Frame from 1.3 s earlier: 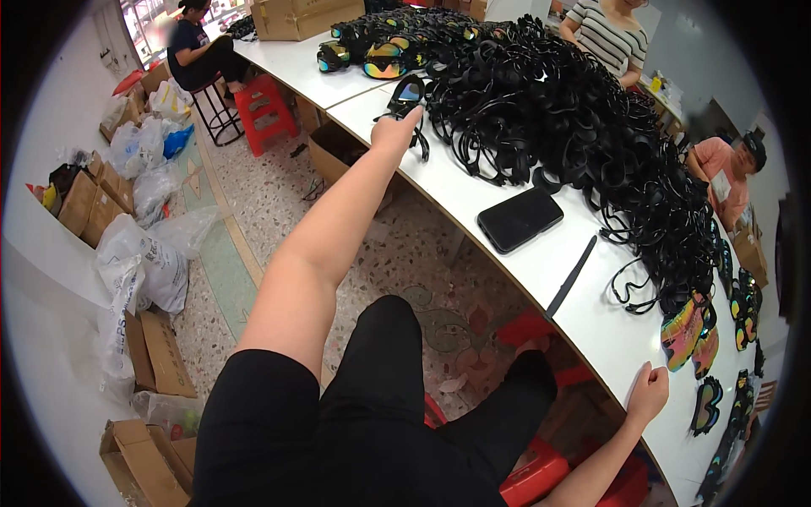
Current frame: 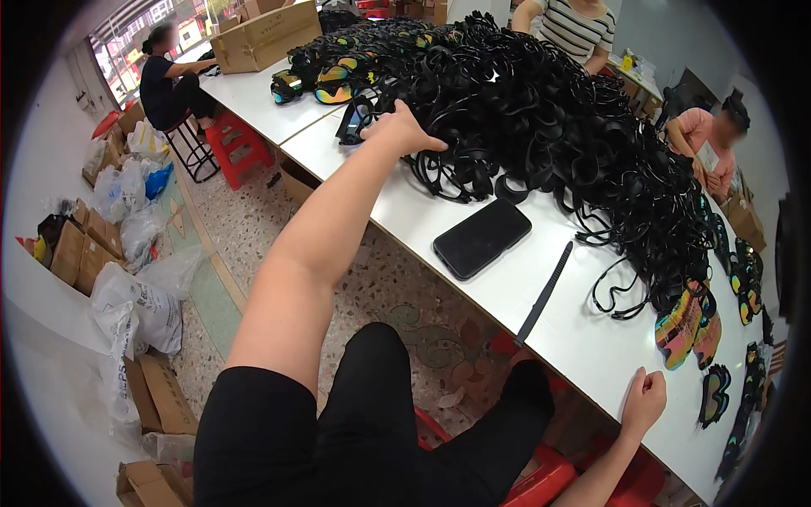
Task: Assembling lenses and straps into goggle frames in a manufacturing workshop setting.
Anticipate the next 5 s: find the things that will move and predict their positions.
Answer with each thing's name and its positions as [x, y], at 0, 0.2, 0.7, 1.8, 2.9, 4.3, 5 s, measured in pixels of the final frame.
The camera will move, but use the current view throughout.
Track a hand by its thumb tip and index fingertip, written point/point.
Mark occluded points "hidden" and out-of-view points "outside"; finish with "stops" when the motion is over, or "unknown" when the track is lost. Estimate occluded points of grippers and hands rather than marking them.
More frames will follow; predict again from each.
bunch of black goggle frames: [444, 166] [444, 166] [441, 161] [501, 121] [667, 213] hidden hidden
black goggle frame: hidden hidden hidden hidden [444, 199] [417, 192] [598, 209]
left hand: [438, 148]/[395, 107] [429, 146]/[393, 113] [430, 140]/[392, 119] [492, 115]/[473, 99] [676, 197]/[661, 180] [412, 157]/[381, 138] [570, 173]/[566, 175]
right hand: [644, 370]/[644, 387] [642, 370]/[643, 387] [642, 371]/[643, 389] [637, 367]/[638, 382] [625, 369]/[629, 383] [635, 364]/[637, 379] [633, 367]/[636, 383]

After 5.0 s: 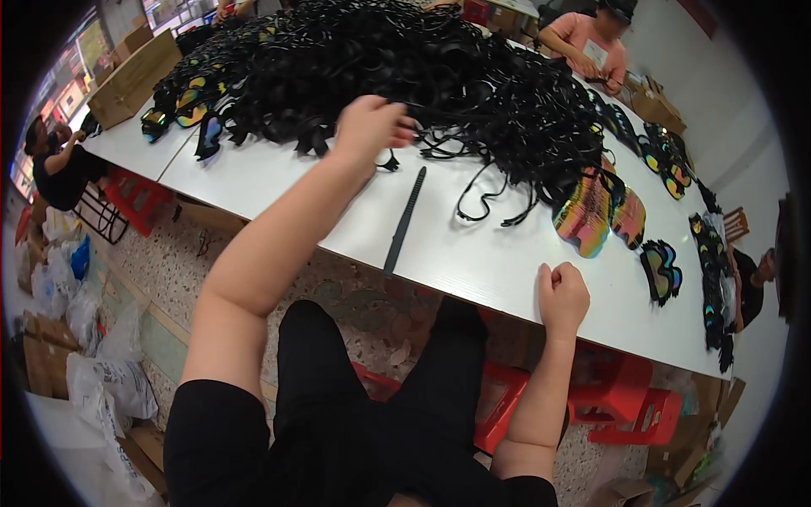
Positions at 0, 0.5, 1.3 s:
left hand: [394, 106]/[395, 109] [466, 155]/[451, 142] [266, 143]/[263, 142]
right hand: [543, 267]/[554, 281] [544, 263]/[552, 274] [587, 247]/[596, 230]

